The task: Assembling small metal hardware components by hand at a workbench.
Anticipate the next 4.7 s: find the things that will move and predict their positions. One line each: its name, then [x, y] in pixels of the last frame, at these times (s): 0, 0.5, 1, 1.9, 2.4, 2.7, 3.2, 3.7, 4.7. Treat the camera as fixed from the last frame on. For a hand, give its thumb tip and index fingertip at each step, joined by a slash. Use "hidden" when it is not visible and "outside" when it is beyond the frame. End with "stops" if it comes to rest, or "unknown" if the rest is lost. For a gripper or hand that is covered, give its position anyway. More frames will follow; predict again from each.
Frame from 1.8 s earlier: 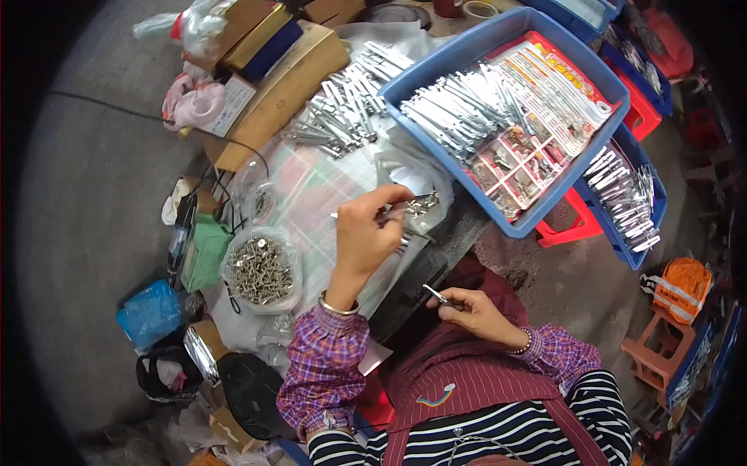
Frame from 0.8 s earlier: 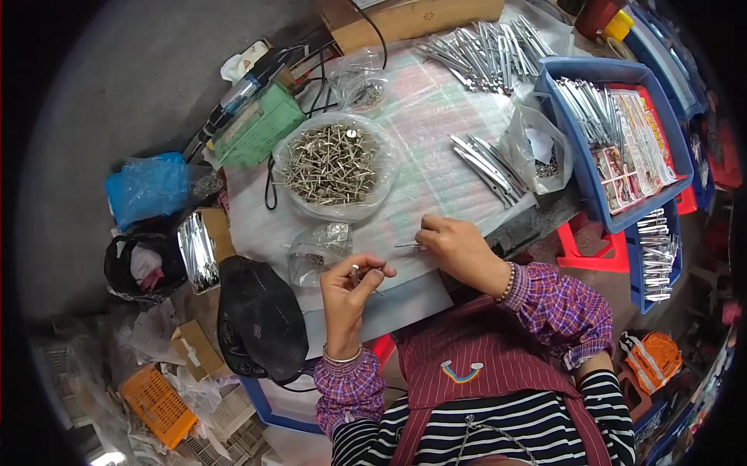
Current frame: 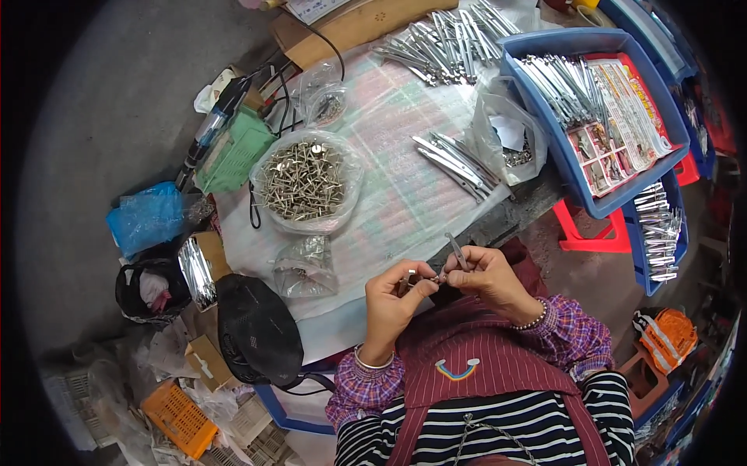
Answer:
silver metal compass leg: [409, 281] [414, 285] [418, 296] [419, 296] [408, 294] [413, 291] [417, 295] [418, 293] [427, 293]
silver metal compass leg: [458, 253] [456, 263] [453, 264] [454, 261] [452, 269] [457, 282] [455, 291] [454, 297] [469, 292]
threaded rod with thumbwheel: hidden hidden hidden hidden [436, 280] [439, 279] [442, 284] [447, 291] [465, 279]
left hand: [433, 282]/[429, 272] [442, 290]/[435, 282] [438, 295]/[439, 283] [435, 291]/[436, 283] [429, 285]/[427, 280] [434, 283]/[431, 278] [437, 285]/[434, 280] [440, 291]/[434, 282] [446, 293]/[444, 281]
right hand: [449, 276]/[446, 268] [448, 288]/[447, 277] [447, 290]/[443, 278] [446, 286]/[443, 274] [457, 273]/[439, 268] [460, 275]/[445, 275] [456, 281]/[442, 282] [455, 293]/[447, 291] [471, 287]/[458, 277]

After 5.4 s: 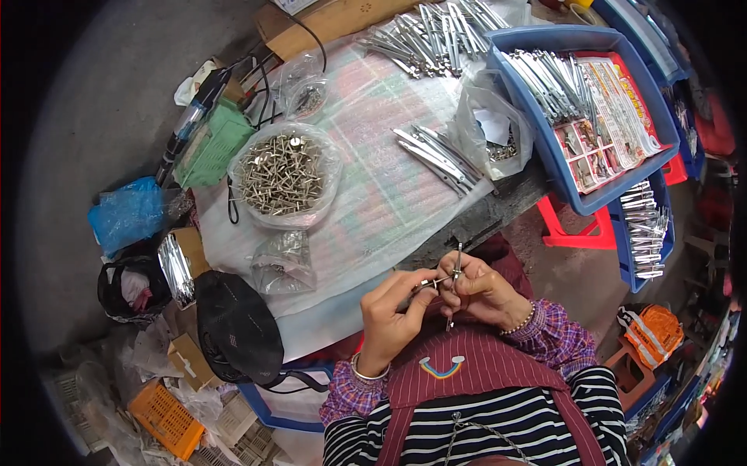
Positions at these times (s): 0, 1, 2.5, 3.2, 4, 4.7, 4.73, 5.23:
silver metal compass leg: [418, 288] [419, 287] [426, 271] [421, 280] [433, 287] [437, 286] [436, 287] [429, 299]
silver metal compass leg: [455, 283] [461, 270] [446, 269] [443, 275] [451, 280] [443, 271] [443, 272] [442, 286]
left hand: [432, 289]/[430, 275] [432, 288]/[432, 276] [432, 285]/[429, 271] [427, 290]/[421, 281] [439, 296]/[432, 292] [431, 282]/[429, 270] [431, 283]/[429, 269] [427, 294]/[426, 276]

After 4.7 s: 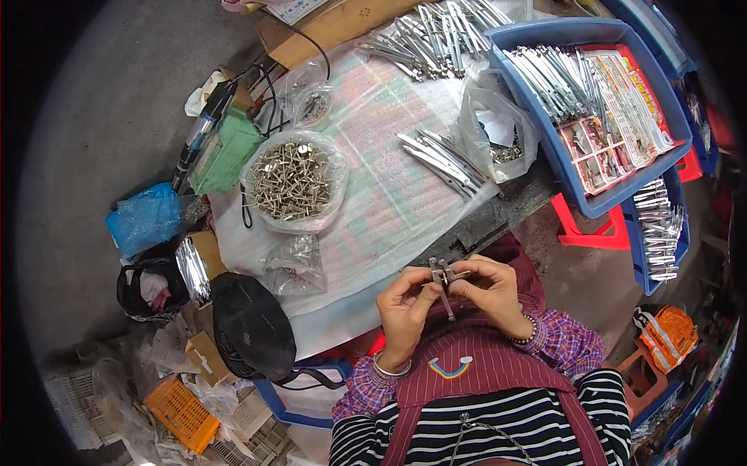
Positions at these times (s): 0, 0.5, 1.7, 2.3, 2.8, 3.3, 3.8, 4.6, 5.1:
silver metal compass leg: [442, 289] [435, 301] [425, 313] [417, 285] [429, 317] [414, 288] stops
silver metal compass leg: [449, 274] [448, 288] [437, 305] [431, 289] [443, 310] [426, 283] stops
threaded rod with thumbwheel: [446, 277] [443, 292] [431, 306] [420, 286] [435, 312] [419, 284] stops
left hand: [437, 285]/[435, 271] [433, 296]/[432, 278] [421, 310]/[422, 298] [414, 292]/[410, 280] [428, 315]/[427, 301] [415, 292]/[409, 278] [416, 291]/[408, 275] [419, 289]/[410, 273] [428, 286]/[424, 279]
right hand: [452, 288]/[450, 271] [460, 293]/[454, 277] [441, 302]/[434, 291] [430, 326]/[426, 269] [439, 294]/[428, 283] [436, 314]/[429, 266] [432, 306]/[425, 295] stops

